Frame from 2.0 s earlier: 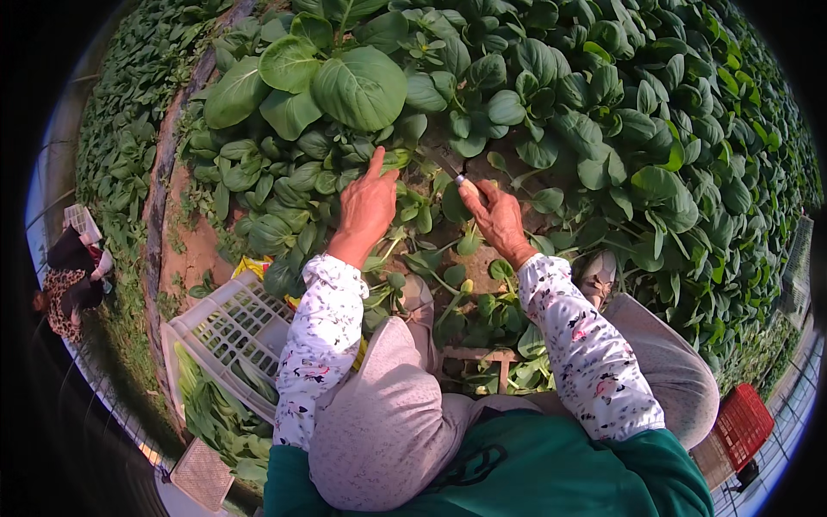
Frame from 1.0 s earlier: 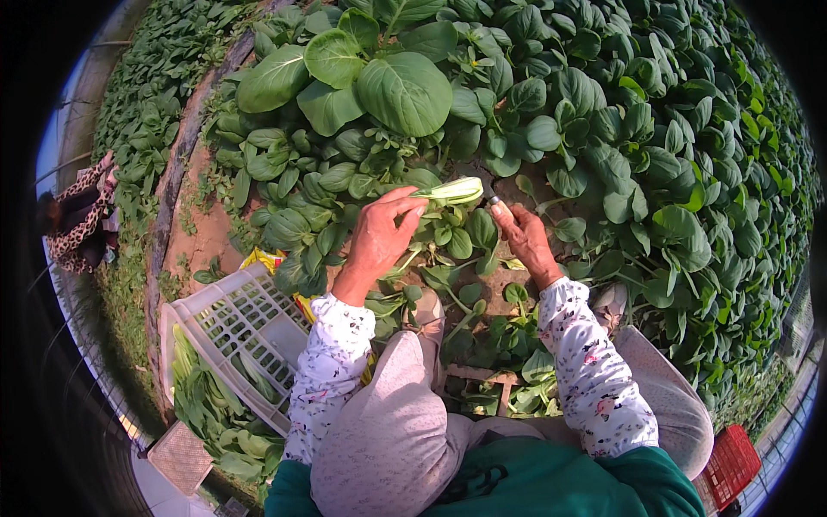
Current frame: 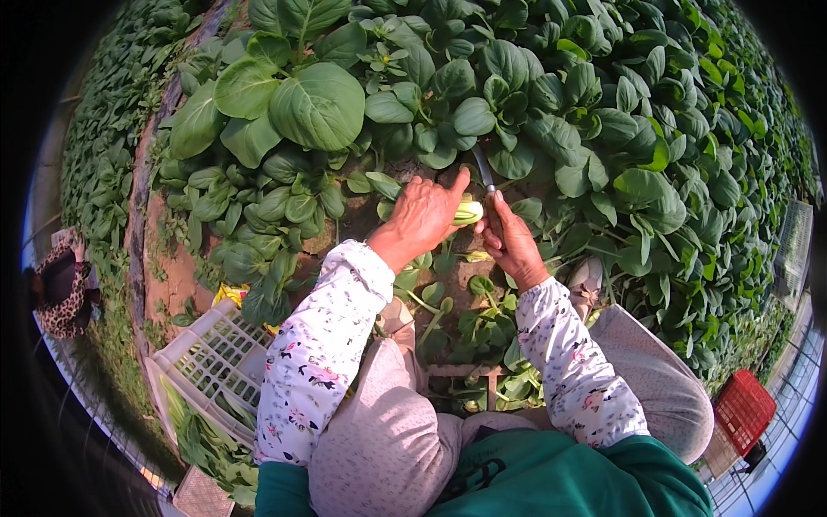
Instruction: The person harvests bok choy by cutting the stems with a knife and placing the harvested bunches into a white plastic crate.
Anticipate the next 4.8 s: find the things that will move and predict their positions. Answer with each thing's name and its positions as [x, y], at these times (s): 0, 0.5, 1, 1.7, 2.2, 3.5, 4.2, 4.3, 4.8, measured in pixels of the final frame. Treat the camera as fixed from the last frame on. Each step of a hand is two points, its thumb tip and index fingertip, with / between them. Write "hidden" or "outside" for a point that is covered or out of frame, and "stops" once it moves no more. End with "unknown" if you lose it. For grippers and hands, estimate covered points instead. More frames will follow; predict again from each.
curved knife with wooden handle: [488, 184] [477, 155] [453, 145] [464, 146] [410, 200] [393, 193] [384, 191] [388, 173] [386, 195]
bunch of bok choy: [446, 209] [391, 140] [377, 157] [375, 222] [383, 257] [306, 247] [295, 257] [305, 269] [360, 284]
left hand: [446, 226]/[451, 186] [387, 155]/[389, 136] [381, 168]/[391, 137] [387, 252]/[384, 220] [397, 274]/[389, 233] [317, 252]/[310, 222] [316, 269]/[305, 230] [324, 284]/[318, 237] [371, 286]/[362, 234]
right hand: [501, 194]/[480, 207] [475, 168]/[473, 182] [450, 156]/[458, 168] [443, 178]/[456, 185] [417, 226]/[424, 240] [390, 207]/[406, 207] [386, 208]/[404, 210] [394, 185]/[398, 203] [384, 233]/[390, 233]

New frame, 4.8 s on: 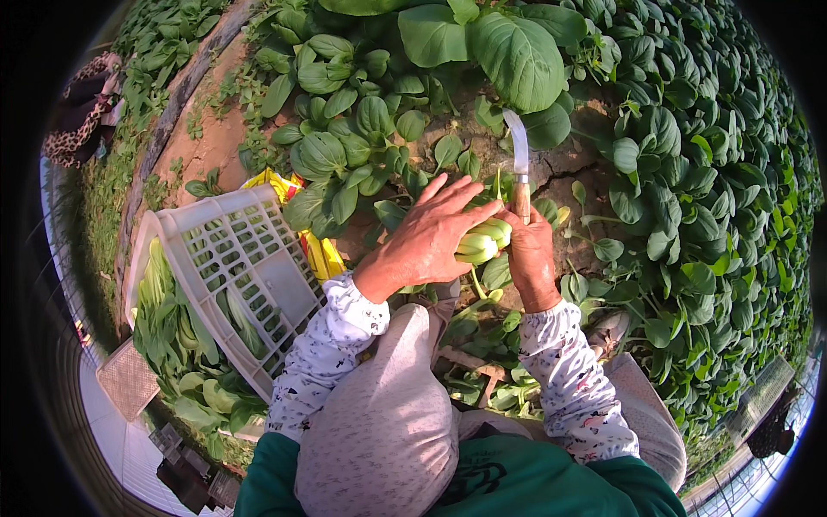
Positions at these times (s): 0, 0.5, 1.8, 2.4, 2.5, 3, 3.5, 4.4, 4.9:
curved knife with wooden handle: [521, 172] [434, 173] [440, 185] [394, 189] [407, 211] [393, 188] [398, 228] [392, 258] hidden
bunch of bok choy: [459, 240] [368, 187] [400, 237] [344, 214] [347, 213] [326, 215] [328, 215] [309, 213] [435, 220]
left hand: [471, 248]/[497, 195] [375, 204]/[372, 176] [415, 249]/[412, 200] [351, 229]/[351, 215] [356, 227]/[354, 214] [345, 234]/[331, 210] [348, 234]/[335, 205] [328, 225]/[319, 199] [436, 291]/[478, 236]
right hand: [502, 204]/[502, 207] [438, 181]/[454, 194] [447, 204]/[458, 218] [398, 203]/[416, 215] [412, 220]/[432, 223] [398, 199]/[416, 206] [406, 237]/[413, 239] [394, 256]/[413, 261] [547, 200]/[516, 188]

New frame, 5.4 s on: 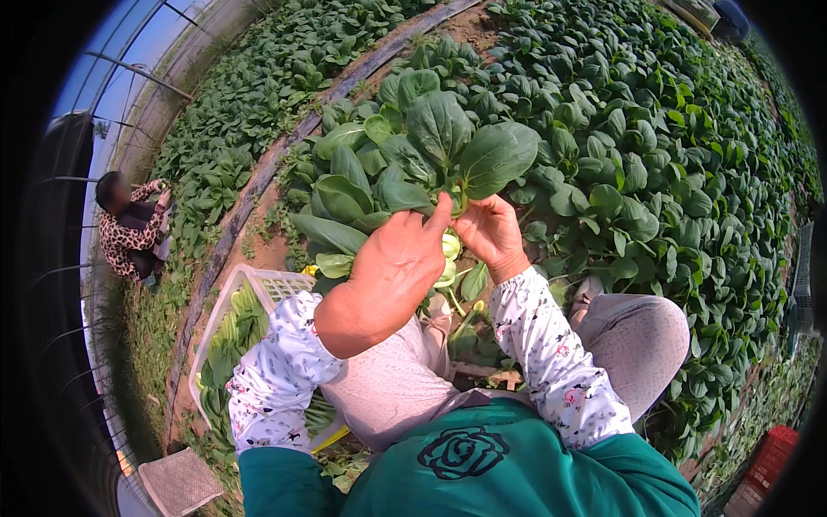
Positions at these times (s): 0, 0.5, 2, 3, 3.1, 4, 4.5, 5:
bunch of bok choy: [407, 213] [447, 259] [322, 201] [246, 314] [247, 313] [278, 292] [294, 286] [274, 322]
left hand: [406, 253]/[427, 215] [463, 320]/[496, 272] [235, 248]/[242, 215] [219, 375]/[218, 305] [220, 373]/[220, 306] [273, 441]/[269, 449] [277, 446]/[276, 447] [267, 441]/[267, 442]
right hand: [477, 195]/[463, 175] [520, 194]/[510, 178] [377, 144]/[362, 156] [253, 351]/[258, 307] [255, 350]/[257, 308] [286, 296]/[283, 281] [307, 289]/[301, 275] [278, 337]/[273, 319]

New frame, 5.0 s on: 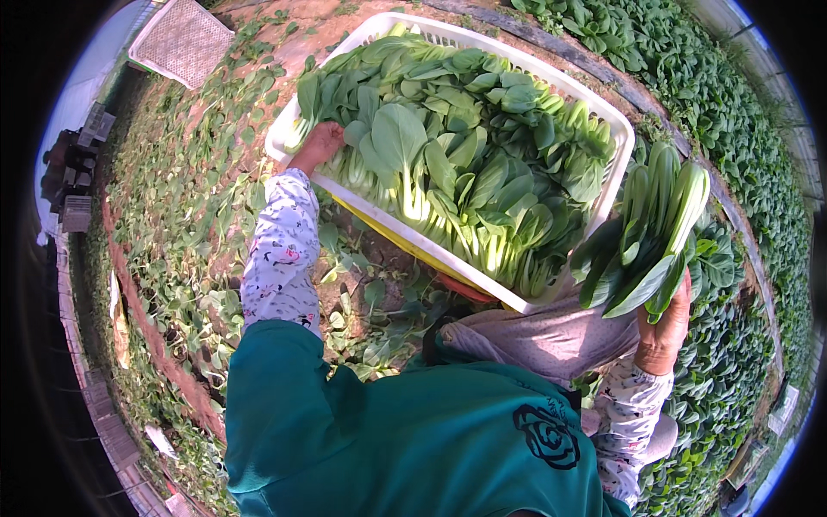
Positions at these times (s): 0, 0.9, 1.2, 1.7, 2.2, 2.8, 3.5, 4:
curved knife with wooden handle: hidden hidden hidden hidden hidden [615, 296] [614, 297] [649, 304]
bunch of bok choy: [650, 233] [364, 139] [359, 140] [366, 142] [343, 124] hidden hidden hidden
left hand: [346, 142]/[341, 141] [335, 125]/[327, 133] [340, 138]/[324, 142] [334, 139]/[326, 143] [302, 129]/[298, 133] [670, 162]/[671, 154] [663, 282]/[666, 276] [692, 247]/[694, 238]
right hand: [677, 281]/[668, 248] [377, 134]/[347, 132] [370, 160]/[341, 142] [367, 185]/[343, 167] [653, 241]/[656, 216] [628, 324]/[626, 322] [602, 300]/[606, 301] [641, 310]/[632, 313]

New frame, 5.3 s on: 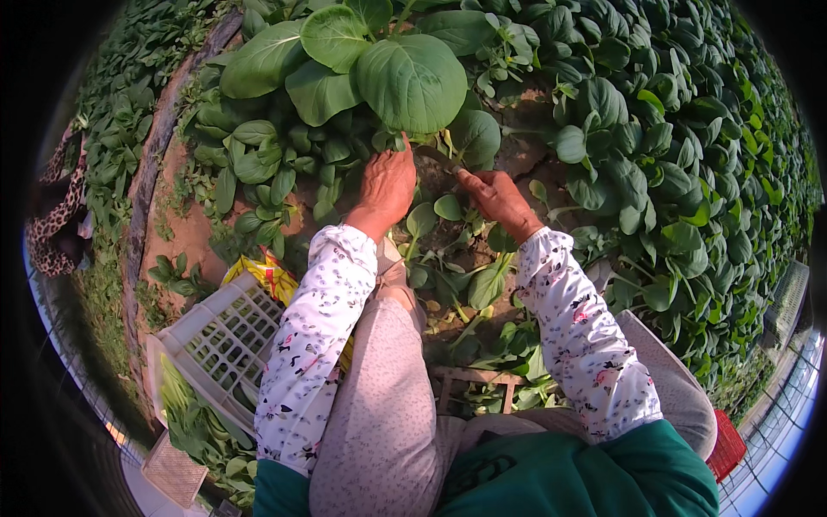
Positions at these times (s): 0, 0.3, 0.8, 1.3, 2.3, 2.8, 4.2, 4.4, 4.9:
curved knife with wooden handle: [452, 167] [479, 165] [458, 179] [440, 187] [411, 139] [425, 146] [385, 152] [401, 172] [426, 170]
bunch of bok choy: [403, 140] [424, 178] [426, 211] [403, 217] [334, 174] [364, 184] [341, 178] [337, 187] [396, 223]
left hand: [400, 173]/[405, 143] [420, 226]/[432, 196] [435, 226]/[447, 194] [420, 215]/[420, 203] [349, 172]/[346, 151] [372, 223]/[372, 189] [344, 187]/[341, 176] [348, 200]/[341, 179] [404, 247]/[409, 202]
right hand: [460, 177]/[463, 191] [479, 179]/[474, 197] [451, 215]/[454, 210] [447, 212]/[449, 215] [413, 150]/[416, 150] [433, 157]/[432, 178] [390, 162]/[408, 161] [407, 179]/[424, 178] [430, 198]/[430, 203]

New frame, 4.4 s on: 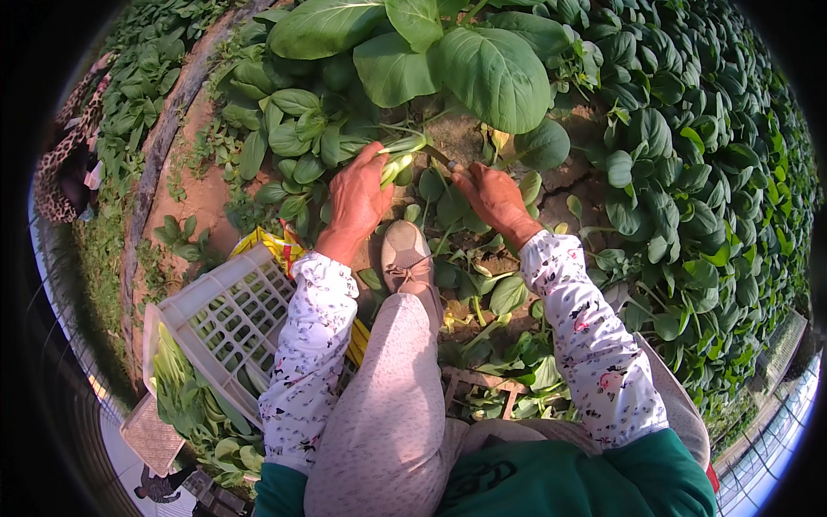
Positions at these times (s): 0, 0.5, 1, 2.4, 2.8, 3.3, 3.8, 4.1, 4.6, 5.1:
curved knife with wooden handle: [448, 164] [478, 167] [484, 152] [464, 151] [397, 179] [356, 193] [356, 194] [390, 178] [418, 158] [423, 149]
bunch of bok choy: [379, 168] [437, 216] [434, 211] [415, 210] [339, 212] [304, 227] [296, 218] [297, 212] [323, 193] [347, 154]
left hand: [388, 184]/[384, 160] [442, 242]/[459, 197] [436, 227]/[432, 198] [426, 213]/[436, 168] [350, 224]/[343, 205] [311, 233]/[310, 227] [307, 227]/[301, 188] [311, 228]/[307, 203] [349, 202]/[350, 166] [345, 155]/[351, 141]
right hand: [452, 173]/[467, 174] [475, 196]/[473, 202] [474, 182]/[485, 188] [462, 184]/[459, 185] [413, 211]/[419, 201] [360, 204]/[383, 199] [359, 206]/[381, 203] [392, 197]/[401, 202] [410, 186]/[417, 194] [417, 173]/[427, 174]

